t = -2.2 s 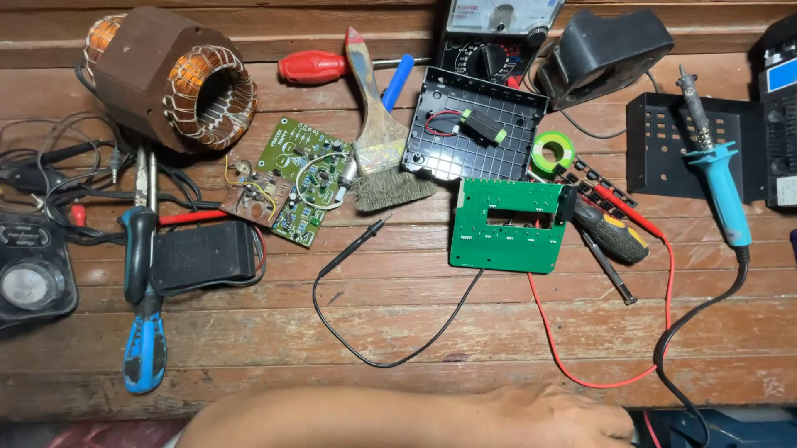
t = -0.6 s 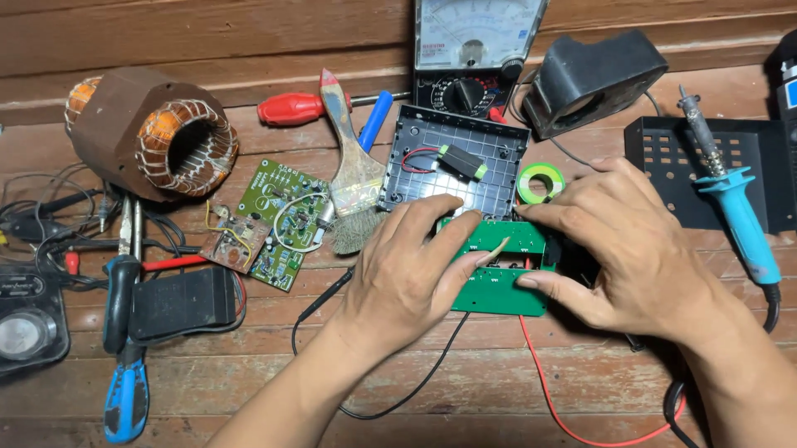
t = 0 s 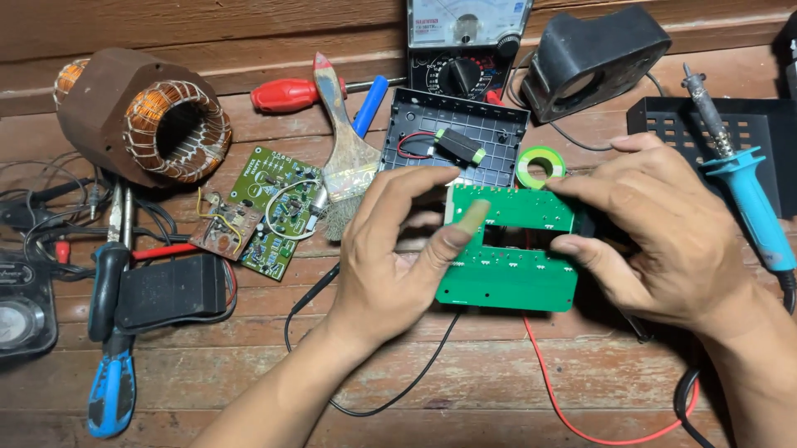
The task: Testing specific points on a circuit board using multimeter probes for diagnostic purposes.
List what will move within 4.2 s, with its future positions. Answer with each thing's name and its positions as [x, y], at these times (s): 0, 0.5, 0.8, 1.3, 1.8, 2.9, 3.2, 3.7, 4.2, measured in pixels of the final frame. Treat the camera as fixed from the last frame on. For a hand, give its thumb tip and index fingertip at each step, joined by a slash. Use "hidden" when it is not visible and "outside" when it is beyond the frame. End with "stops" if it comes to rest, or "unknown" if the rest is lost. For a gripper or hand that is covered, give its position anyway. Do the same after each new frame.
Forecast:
green circuit board with rectangular cutout: [508, 249] [516, 235] [504, 217] [503, 213] [509, 211] [515, 204] [515, 206] [512, 205] [509, 203]
left hand: [460, 227]/[453, 176] [455, 215]/[463, 201] [439, 200]/[447, 191] [439, 199]/[440, 169] [468, 226]/[435, 144] [484, 262]/[437, 142] stops
right hand: [555, 241]/[556, 184] [588, 263]/[587, 151] [548, 317]/[608, 131] [538, 291]/[610, 138] [543, 286]/[619, 137] [541, 280]/[653, 144] [541, 283]/[650, 147] [541, 284]/[653, 153] [537, 284]/[653, 155]

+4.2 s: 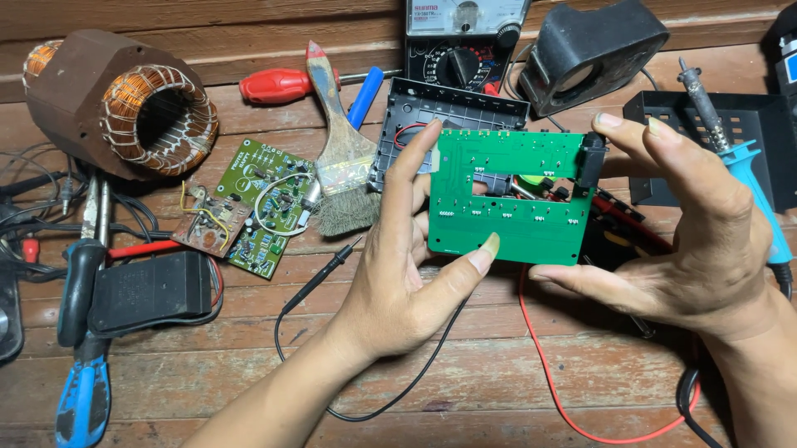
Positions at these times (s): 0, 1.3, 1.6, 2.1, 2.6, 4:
right hand: [540, 279]/[665, 139] [539, 271]/[639, 120] [538, 270]/[632, 122] [538, 269]/[631, 122] [539, 270]/[627, 123] [531, 268]/[622, 129]

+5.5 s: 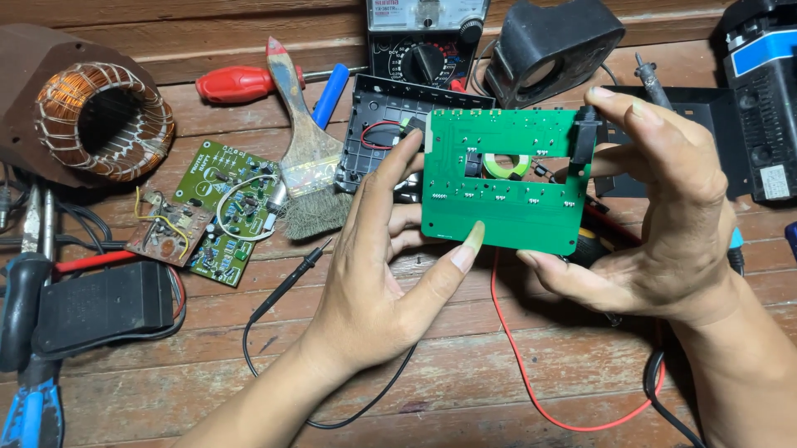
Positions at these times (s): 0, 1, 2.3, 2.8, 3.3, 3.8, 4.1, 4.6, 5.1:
green circuit board with rectangular cutout: [504, 179] [498, 173] [485, 177] [486, 178] [485, 178] [484, 181] [484, 181] [492, 177] [486, 187]
left hand: [472, 251]/[416, 136] [470, 248]/[419, 140] [463, 243]/[408, 141] [465, 244]/[409, 142] [466, 244]/[410, 142] [464, 239]/[409, 142] [468, 242]/[410, 145] [468, 235]/[415, 151] [479, 247]/[441, 168]
right hand: [530, 252]/[643, 116] [521, 243]/[639, 110] [517, 239]/[608, 110] [515, 238]/[603, 107] [513, 241]/[598, 110] [515, 243]/[599, 114] [515, 245]/[599, 112] [517, 239]/[600, 106] [515, 251]/[574, 121]

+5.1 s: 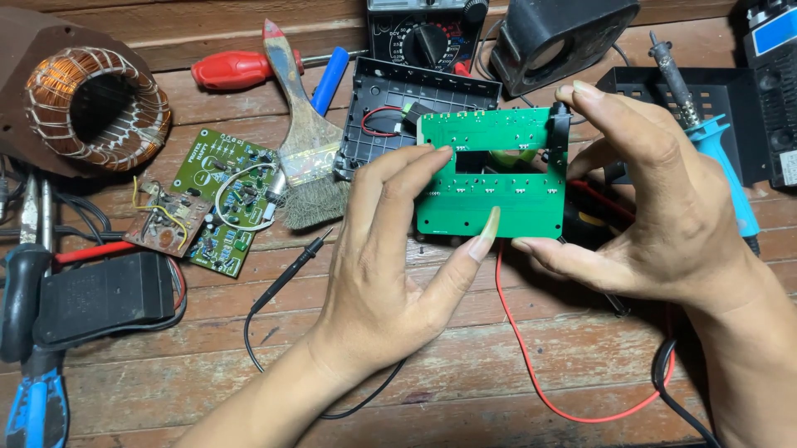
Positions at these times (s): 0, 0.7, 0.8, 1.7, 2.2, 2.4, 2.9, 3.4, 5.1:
green circuit board with rectangular cutout: [491, 173] [486, 173] [486, 173] [495, 189] [480, 172] [442, 137] [471, 59] [478, 60] [516, 74]
left hand: [484, 236]/[444, 153] [491, 258]/[467, 172] [489, 259]/[466, 172] [491, 261]/[448, 143] [475, 257]/[406, 123] [463, 254]/[387, 115] [488, 155]/outside [476, 109]/[499, 58] unknown
right hand: [521, 240]/[584, 101] [513, 239]/[564, 100] [515, 241]/[566, 99] [513, 249]/[596, 141] [527, 282]/[611, 111] [506, 286]/[539, 134] [512, 169]/[517, 30] [502, 140]/[566, 16] [527, 147]/[578, 57]

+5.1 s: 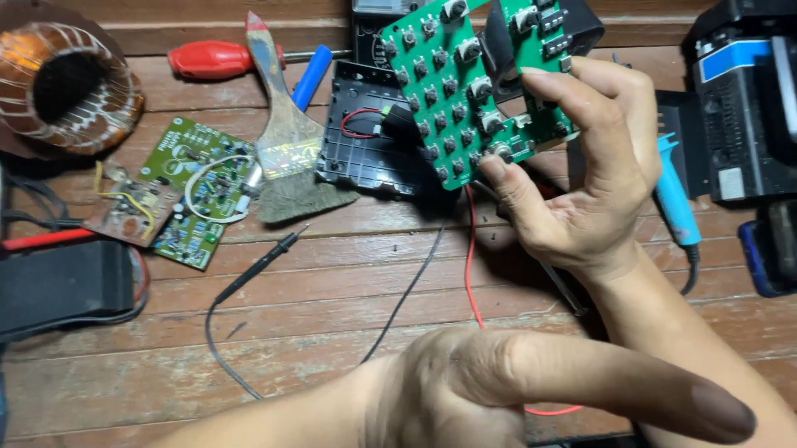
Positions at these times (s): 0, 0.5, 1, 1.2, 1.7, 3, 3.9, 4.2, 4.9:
green circuit board with rectangular cutout: [479, 85] [458, 86] [473, 80] [501, 53] [489, 96] [457, 120] [468, 161] [468, 176] [460, 212]
right hand: [488, 154]/[535, 73] [480, 156]/[521, 75] [487, 156]/[534, 73] [508, 140]/[563, 52] [498, 169]/[549, 85] [526, 148]/[536, 80] [498, 208]/[539, 64] [468, 269]/[538, 81] [471, 290]/[495, 132]

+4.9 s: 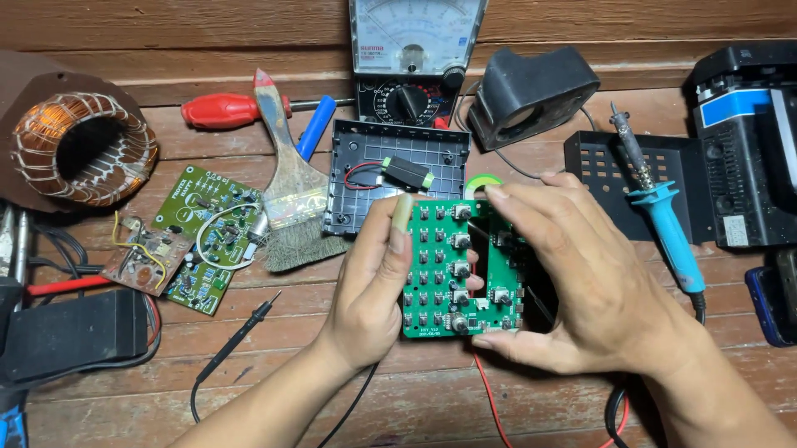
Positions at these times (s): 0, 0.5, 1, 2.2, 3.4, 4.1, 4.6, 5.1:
green circuit board with rectangular cutout: [463, 268] [459, 275] [450, 272] [458, 268] [457, 263] [502, 197] [527, 191] [535, 187]
left hand: [407, 233]/[438, 212] [408, 234]/[434, 202] [397, 230]/[425, 192] [399, 227]/[431, 193] [404, 231]/[427, 191] [441, 297]/[400, 214] [319, 364]/[321, 293] [235, 377]/[264, 319]
right hand: [474, 341]/[496, 196] [477, 365]/[492, 200] [481, 366]/[496, 188] [480, 334]/[508, 184] [479, 325]/[508, 179] [496, 288]/[565, 156] [518, 264]/[611, 147] [521, 266]/[615, 144]

